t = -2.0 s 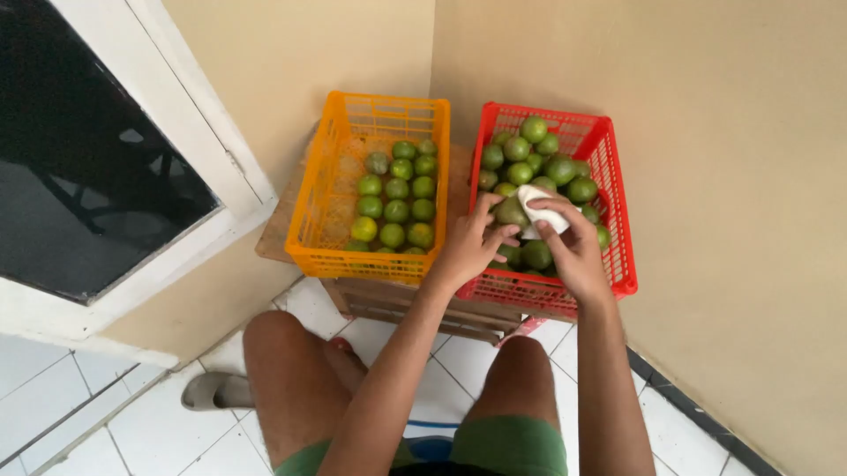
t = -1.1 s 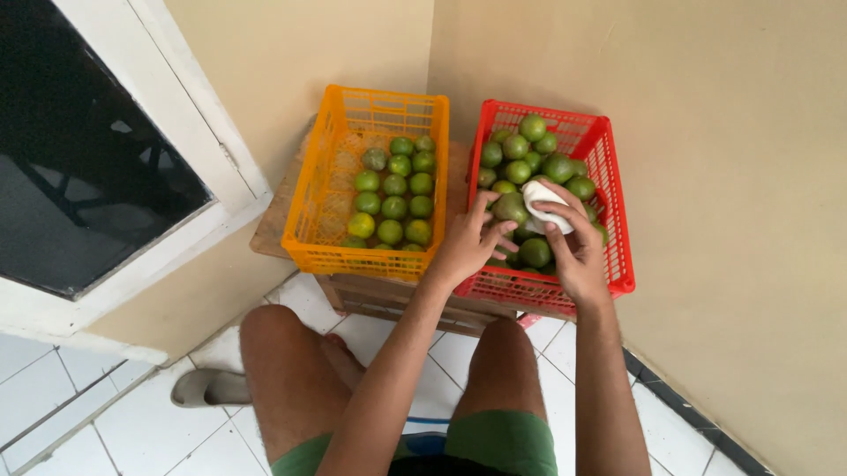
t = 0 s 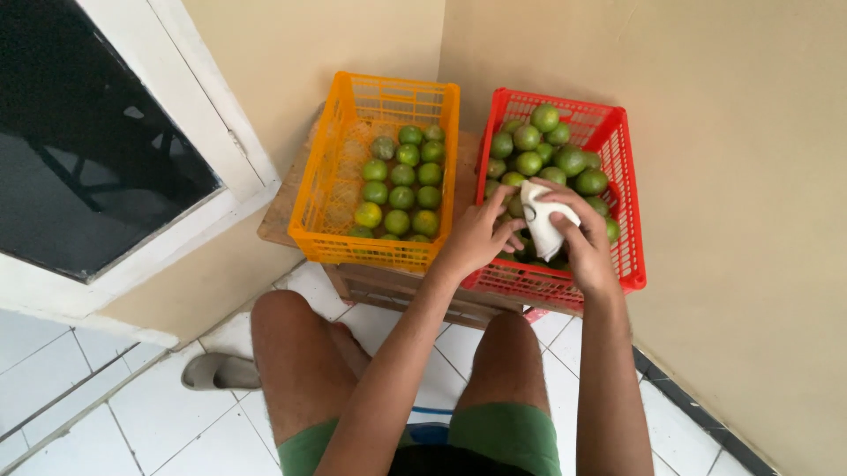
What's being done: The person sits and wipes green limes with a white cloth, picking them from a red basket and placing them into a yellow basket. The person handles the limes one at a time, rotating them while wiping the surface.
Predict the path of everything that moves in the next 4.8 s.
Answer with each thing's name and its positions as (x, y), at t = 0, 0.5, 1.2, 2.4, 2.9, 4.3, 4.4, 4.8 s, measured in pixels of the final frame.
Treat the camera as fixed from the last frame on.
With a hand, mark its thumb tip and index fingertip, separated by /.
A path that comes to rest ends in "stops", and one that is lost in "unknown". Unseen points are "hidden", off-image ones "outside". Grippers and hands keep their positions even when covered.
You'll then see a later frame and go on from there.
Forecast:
white cloth with black print: (545, 219) (545, 216) (543, 213) (525, 196) (522, 195) (537, 206) (537, 201) (523, 197)
green lime: (517, 206) (518, 200) (525, 205) (558, 193) (553, 193) (559, 207) stops
left hand: (527, 222)/(525, 194) (521, 219)/(518, 190) (528, 212)/(523, 199) (530, 202)/(518, 172) (527, 201)/(521, 169) (542, 230)/(560, 185) (543, 219)/(561, 182) (529, 207)/(539, 172)
right hand: (546, 214)/(533, 201) (556, 207)/(548, 192) (516, 229)/(527, 180) (539, 206)/(578, 176) (540, 210)/(583, 172) (540, 220)/(560, 180) (537, 221)/(556, 182) (542, 215)/(556, 183)

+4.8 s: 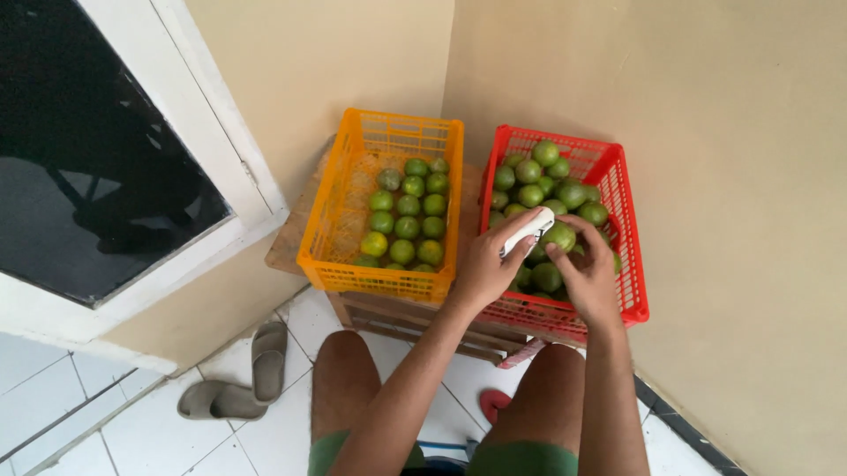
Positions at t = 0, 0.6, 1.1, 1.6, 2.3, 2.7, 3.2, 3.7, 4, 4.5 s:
white cloth with black print: (528, 231) (526, 232) (519, 231) (536, 237) (532, 232) (538, 235) (534, 238) (541, 230) (552, 249) (546, 238)
left hand: (534, 241)/(543, 208) (532, 241)/(538, 209) (521, 237)/(529, 207) (527, 255)/(553, 222) (521, 248)/(542, 211) (526, 258)/(553, 220) (538, 255)/(545, 211) (540, 255)/(570, 251) (555, 267)/(577, 243) (541, 252)/(565, 232)
right hand: (546, 248)/(560, 218) (536, 256)/(563, 220) (538, 261)/(556, 223) (544, 254)/(575, 213) (539, 253)/(571, 224) (536, 259)/(562, 223) (533, 262)/(553, 226) (535, 263)/(552, 229) (538, 267)/(561, 221) (535, 269)/(548, 239)

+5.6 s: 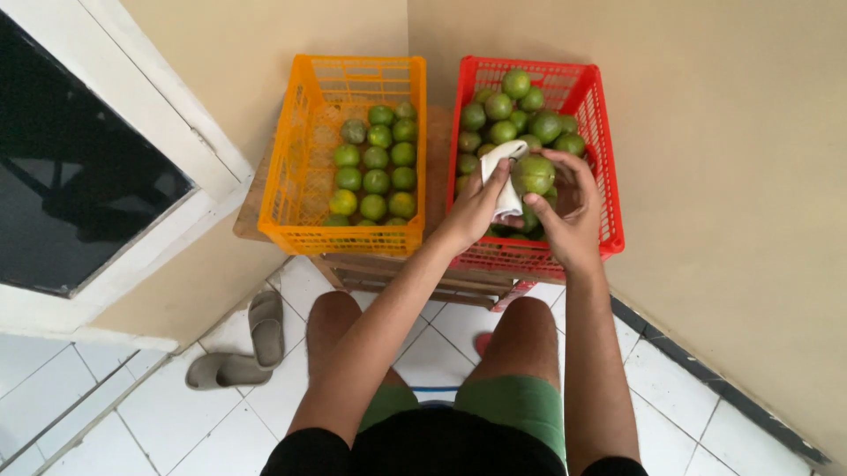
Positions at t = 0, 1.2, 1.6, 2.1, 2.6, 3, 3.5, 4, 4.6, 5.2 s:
white cloth with black print: (502, 176) (499, 177) (496, 173) (504, 177) (515, 178) (511, 179) (507, 177) (505, 174) (498, 175) (496, 206)
green lime: (533, 175) (517, 169) (512, 169) (528, 168) (535, 173) (532, 167) (530, 169) (524, 167) (490, 167) (510, 175)
left hand: (524, 151)/(523, 165) (503, 154)/(499, 169) (500, 154)/(494, 164) (510, 159)/(500, 161) (513, 169)/(509, 139) (510, 170)/(507, 134) (511, 168)/(508, 135) (508, 167)/(505, 134) (499, 172)/(501, 136) (491, 193)/(509, 168)
right hand: (522, 194)/(551, 153) (518, 177)/(526, 148) (508, 181)/(522, 153) (538, 172)/(536, 149) (521, 179)/(538, 148) (543, 171)/(548, 144) (526, 181)/(545, 145) (519, 185)/(540, 144) (526, 185)/(526, 143) (542, 193)/(559, 157)

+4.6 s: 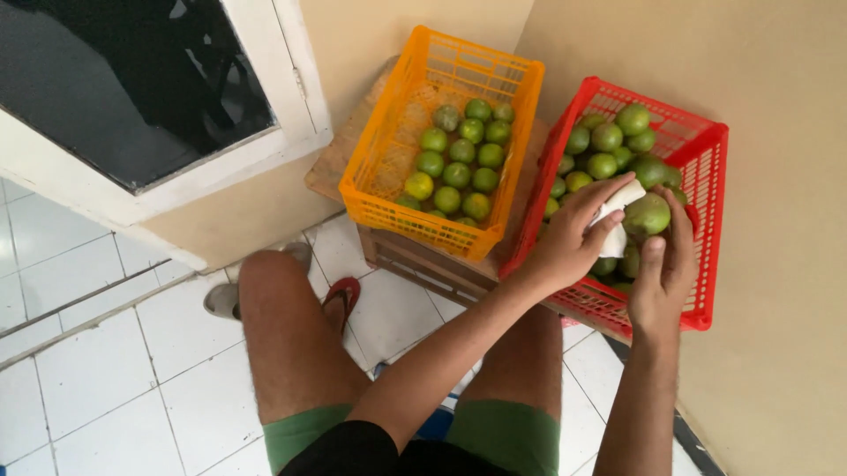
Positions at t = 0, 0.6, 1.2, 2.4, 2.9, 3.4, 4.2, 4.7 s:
white cloth with black print: (615, 216) (602, 246) (367, 134) (365, 137) (364, 135) (365, 138) (478, 139) (539, 168)
green lime: (646, 214) (655, 227) (544, 145) (446, 93) stops
left hand: (618, 213)/(634, 177) (606, 234)/(627, 212) (355, 122)/(360, 109) (356, 125)/(365, 111) (355, 123)/(363, 114) (354, 128)/(354, 128) (475, 138)/(483, 101) (542, 160)/(534, 136)
right hand: (658, 239)/(663, 193) (662, 251)/(686, 217) (536, 165)/(548, 128) (456, 99)/(455, 82) (475, 94)/(468, 83) (583, 122)/(577, 101) (575, 151)/(600, 139) (597, 141)/(619, 131)

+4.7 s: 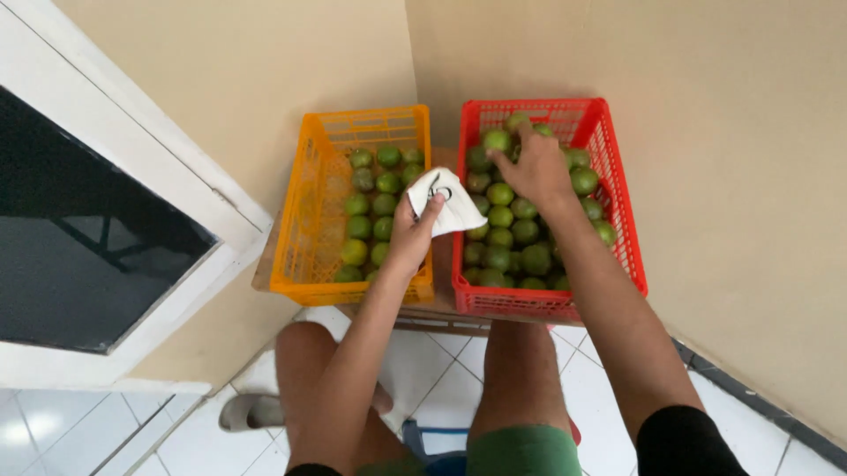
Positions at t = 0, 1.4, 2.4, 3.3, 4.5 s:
white cloth with black print: (445, 201) (415, 192) (422, 189) (426, 175) (424, 188)
green lime: (517, 124) (457, 186) (462, 177) (460, 180) (451, 164)
left hand: (441, 195)/(431, 173) (384, 182)/(399, 184) (428, 184)/(407, 161) (468, 207)/(447, 177) (432, 187)/(417, 172)
right hand: (493, 155)/(512, 137) (436, 206)/(429, 173) (445, 187)/(438, 149) (440, 182)/(430, 161) (445, 177)/(444, 148)

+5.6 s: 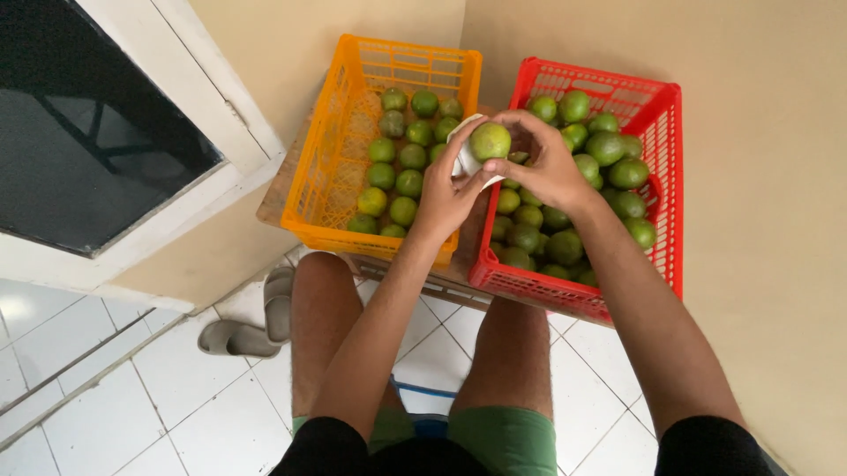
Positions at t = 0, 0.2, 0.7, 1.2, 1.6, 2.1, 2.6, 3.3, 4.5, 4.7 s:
white cloth with black print: (468, 149) (469, 151) (477, 157) (498, 127) (527, 120) (500, 134) (493, 149) (536, 124) (515, 267) (498, 273)
green lime: (490, 141) (489, 140) (485, 141) (482, 139) (480, 142) (477, 146) (478, 156) (488, 150) (478, 259) (469, 249)
left hand: (497, 167)/(486, 116) (498, 164)/(485, 115) (496, 165)/(478, 117) (495, 159)/(475, 113) (492, 164)/(469, 121) (492, 167)/(467, 126) (486, 171)/(469, 136) (503, 172)/(485, 127) (484, 287)/(469, 233) (473, 271)/(473, 226)
right hand: (480, 166)/(489, 117) (490, 155)/(491, 115) (493, 155)/(482, 127) (504, 146)/(510, 117) (532, 118)/(549, 68) (497, 157)/(487, 110) (495, 166)/(471, 148) (535, 140)/(528, 94) (506, 282)/(501, 250) (483, 288)/(460, 271)

